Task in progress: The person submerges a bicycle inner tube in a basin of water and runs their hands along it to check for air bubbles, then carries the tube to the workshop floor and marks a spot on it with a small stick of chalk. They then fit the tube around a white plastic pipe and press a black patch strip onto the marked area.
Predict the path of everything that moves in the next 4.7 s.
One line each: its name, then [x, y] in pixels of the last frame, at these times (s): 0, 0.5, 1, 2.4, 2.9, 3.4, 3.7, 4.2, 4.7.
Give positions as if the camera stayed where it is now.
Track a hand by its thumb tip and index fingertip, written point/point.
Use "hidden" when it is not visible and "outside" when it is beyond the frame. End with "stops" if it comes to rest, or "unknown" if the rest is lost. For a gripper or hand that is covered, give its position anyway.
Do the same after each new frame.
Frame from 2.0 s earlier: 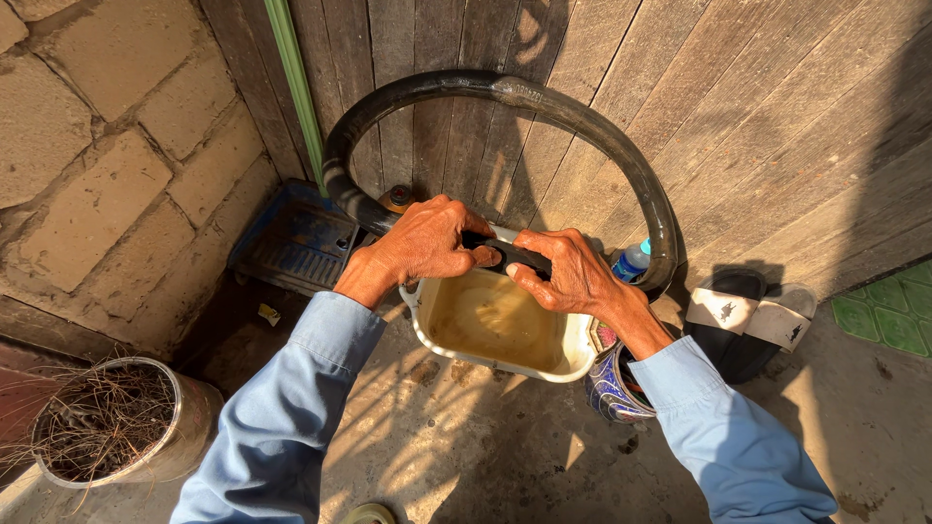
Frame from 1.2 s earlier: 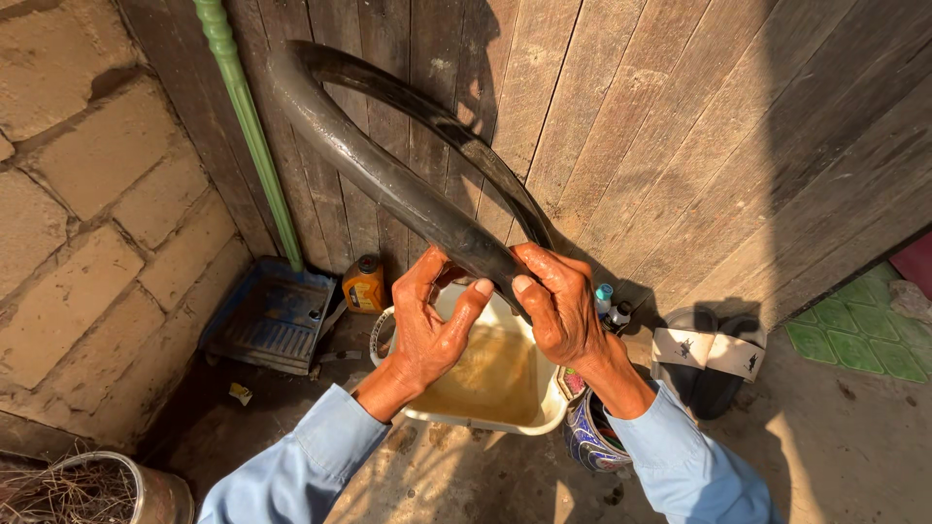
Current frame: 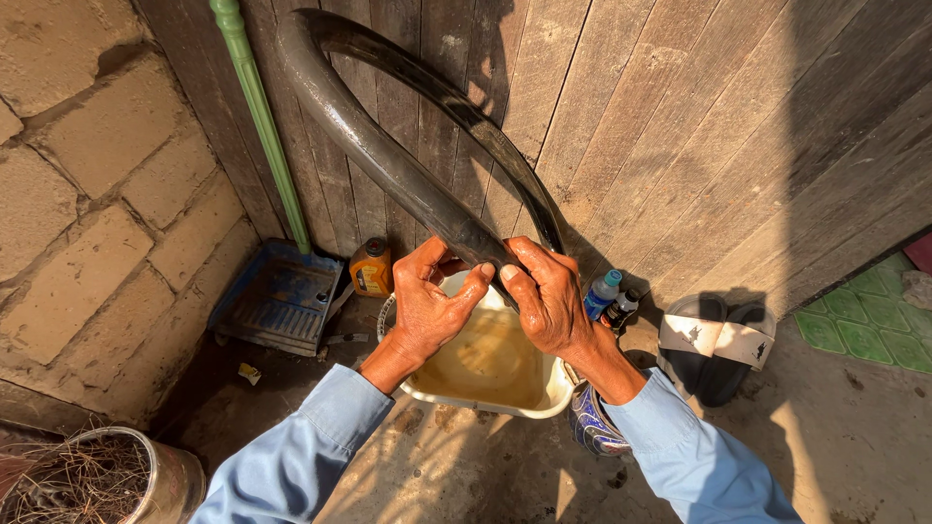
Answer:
black bicycle inner tube: [422, 196] [421, 197] [423, 212] [446, 380] [461, 379] [466, 397] [467, 408] stops
left hand: [488, 265]/[486, 248] [483, 269]/[482, 248] [484, 275]/[476, 255] [429, 415]/[427, 377] [445, 396]/[452, 369] [446, 401]/[450, 399] [452, 413]/[455, 406] [447, 417]/[449, 409] [446, 412]/[447, 405]
right hand: [511, 267]/[510, 265] [510, 264]/[510, 265] [504, 278]/[501, 266] [462, 392]/[465, 376] [481, 386]/[478, 372] [477, 398]/[479, 391] [478, 402]/[476, 398] stops

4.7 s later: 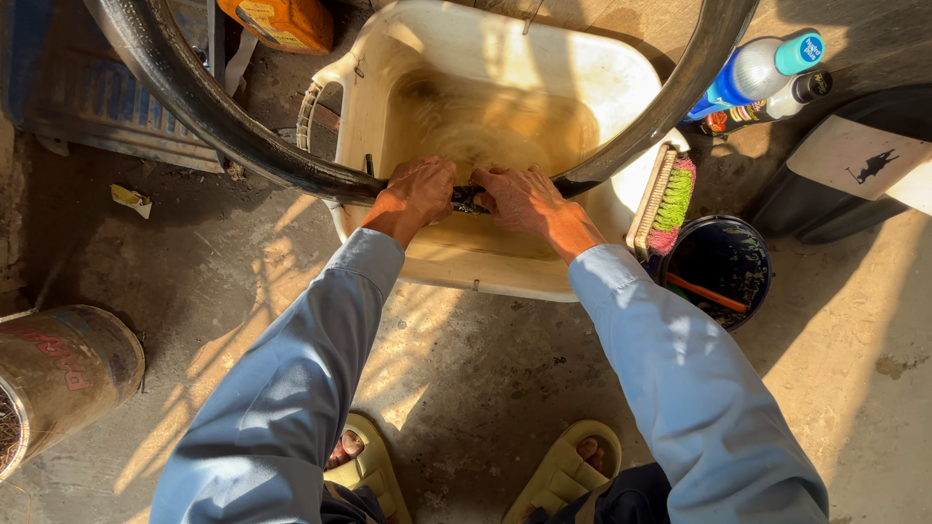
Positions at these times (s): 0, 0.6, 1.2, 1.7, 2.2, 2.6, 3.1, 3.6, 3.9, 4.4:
black bicycle inner tube: [465, 198] [467, 207] [465, 208] [465, 210] [466, 210] [466, 211] [476, 211] [453, 196] [421, 201] [421, 186]
left hand: [440, 200]/[442, 189] [443, 207]/[441, 193] [441, 207]/[442, 197] [440, 206]/[442, 196] [443, 208]/[445, 196] [446, 213]/[448, 200] [447, 217]/[450, 202] [420, 205]/[425, 185] [382, 217]/[393, 182] [373, 212]/[400, 140]
right hand: [481, 199]/[478, 190] [464, 229]/[474, 192] [478, 198]/[483, 205] [477, 208]/[483, 210] [479, 208]/[484, 209] [480, 211]/[483, 205] [470, 227]/[488, 210] [463, 212]/[462, 193] [434, 220]/[439, 196] [462, 215]/[462, 181]

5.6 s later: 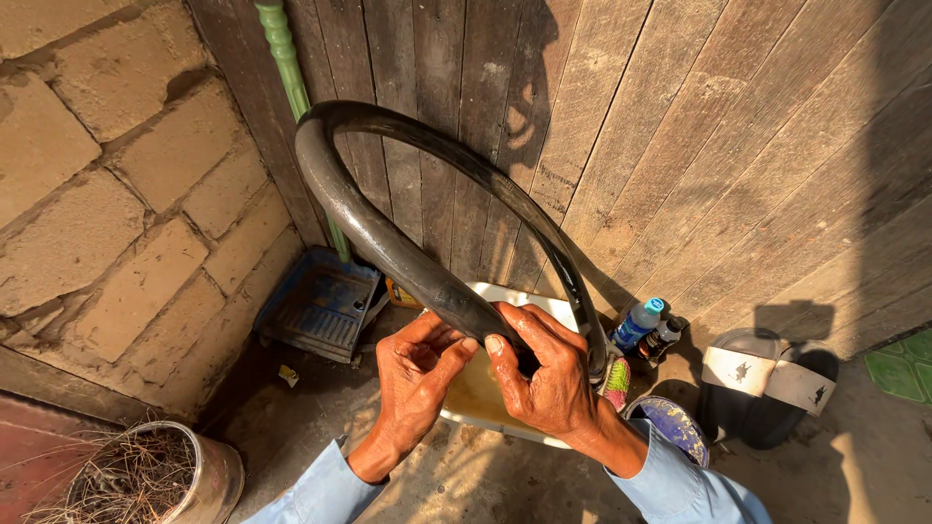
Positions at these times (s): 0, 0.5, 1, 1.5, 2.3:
black bicycle inner tube: [430, 279] [418, 277] [426, 248] [430, 245] [619, 347]
left hand: [470, 345]/[476, 322] [464, 342]/[466, 320] [443, 353]/[448, 329] [453, 369]/[457, 335] [623, 469]/[614, 441]
right hand: [495, 338]/[496, 307] [480, 347]/[486, 308] [520, 332]/[517, 327] [542, 377]/[536, 368] outside

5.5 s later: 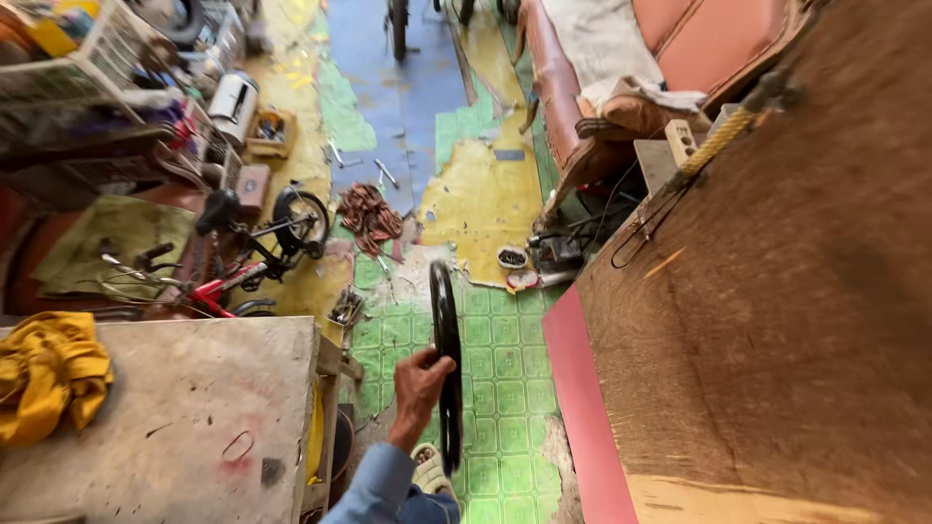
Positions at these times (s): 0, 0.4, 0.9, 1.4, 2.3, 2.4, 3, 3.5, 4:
black bicycle inner tube: [447, 357] [442, 289] [456, 239] [478, 196] [478, 187] [478, 187] [481, 184] stops
left hand: [449, 360]/[449, 360] [447, 309]/[443, 303] [459, 246]/[455, 245] [478, 216]/[476, 213] [477, 194]/[475, 192] [477, 192]/[475, 192] [481, 190]/[481, 190] [480, 185]/[480, 185] [479, 180]/[478, 182]
right hand: [517, 514]/[518, 517] [526, 509]/[528, 513] [544, 437]/[546, 442] unknown

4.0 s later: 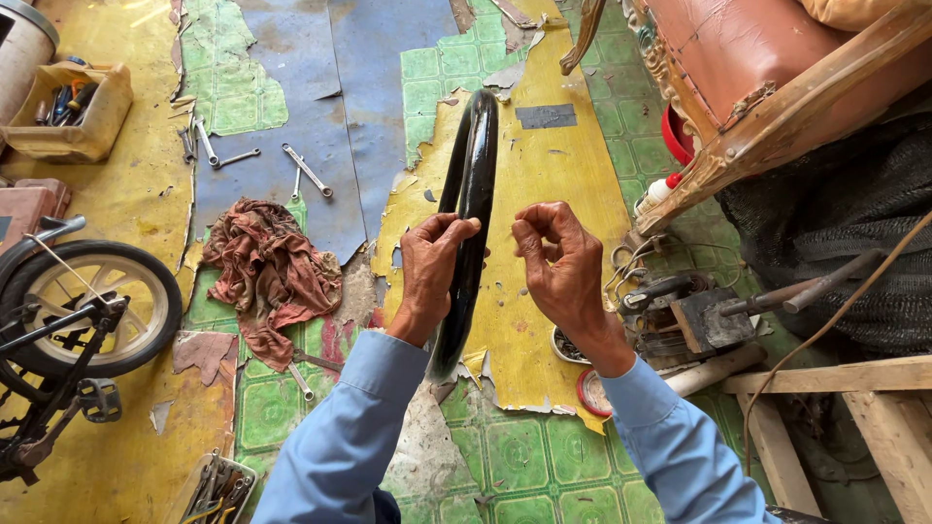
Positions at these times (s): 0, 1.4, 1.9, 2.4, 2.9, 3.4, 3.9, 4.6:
black bicycle inner tube: [476, 211] [475, 231] [475, 234] [480, 237] stops
right hand: [517, 224]/[521, 220] [496, 234]/[492, 218] [496, 234]/[491, 221] [504, 232]/[503, 224] [506, 234]/[507, 228] [507, 232]/[506, 225] stops

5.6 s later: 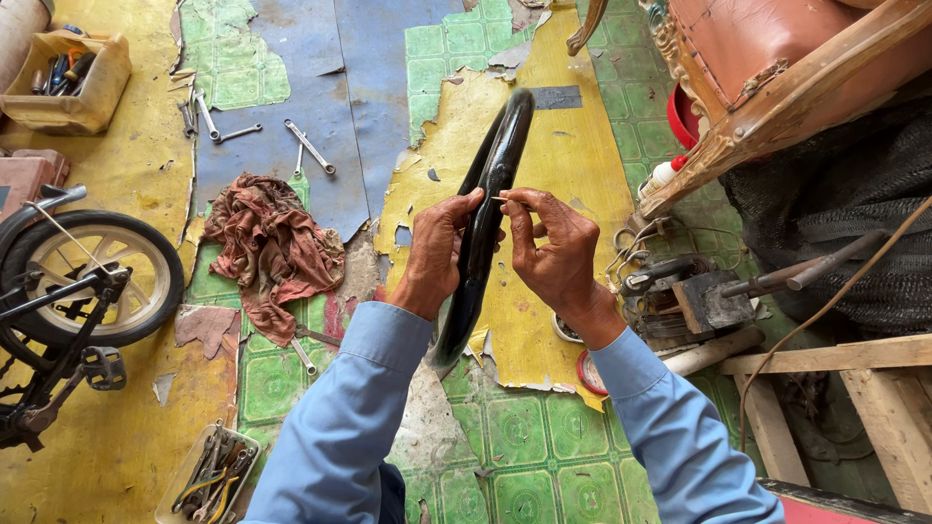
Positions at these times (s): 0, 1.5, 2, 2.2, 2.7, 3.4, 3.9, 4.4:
black bicycle inner tube: [484, 223] [492, 217] [492, 220] [492, 222] [496, 223] stops
small thin pale stick: [499, 198] [504, 203] [500, 207] [499, 210] [503, 212] [506, 213] stops
left hand: [472, 193]/[489, 201] [482, 214]/[492, 204] [479, 213]/[490, 205] [481, 217]/[490, 205] [489, 221]/[494, 212] [486, 219]/[491, 209] [490, 222]/[494, 213] [494, 223]/[497, 217]
right hand: [509, 202]/[505, 190] [516, 203]/[516, 197] [512, 210]/[510, 203] [511, 212]/[508, 203] [510, 212]/[510, 205] [517, 214]/[516, 205] stops

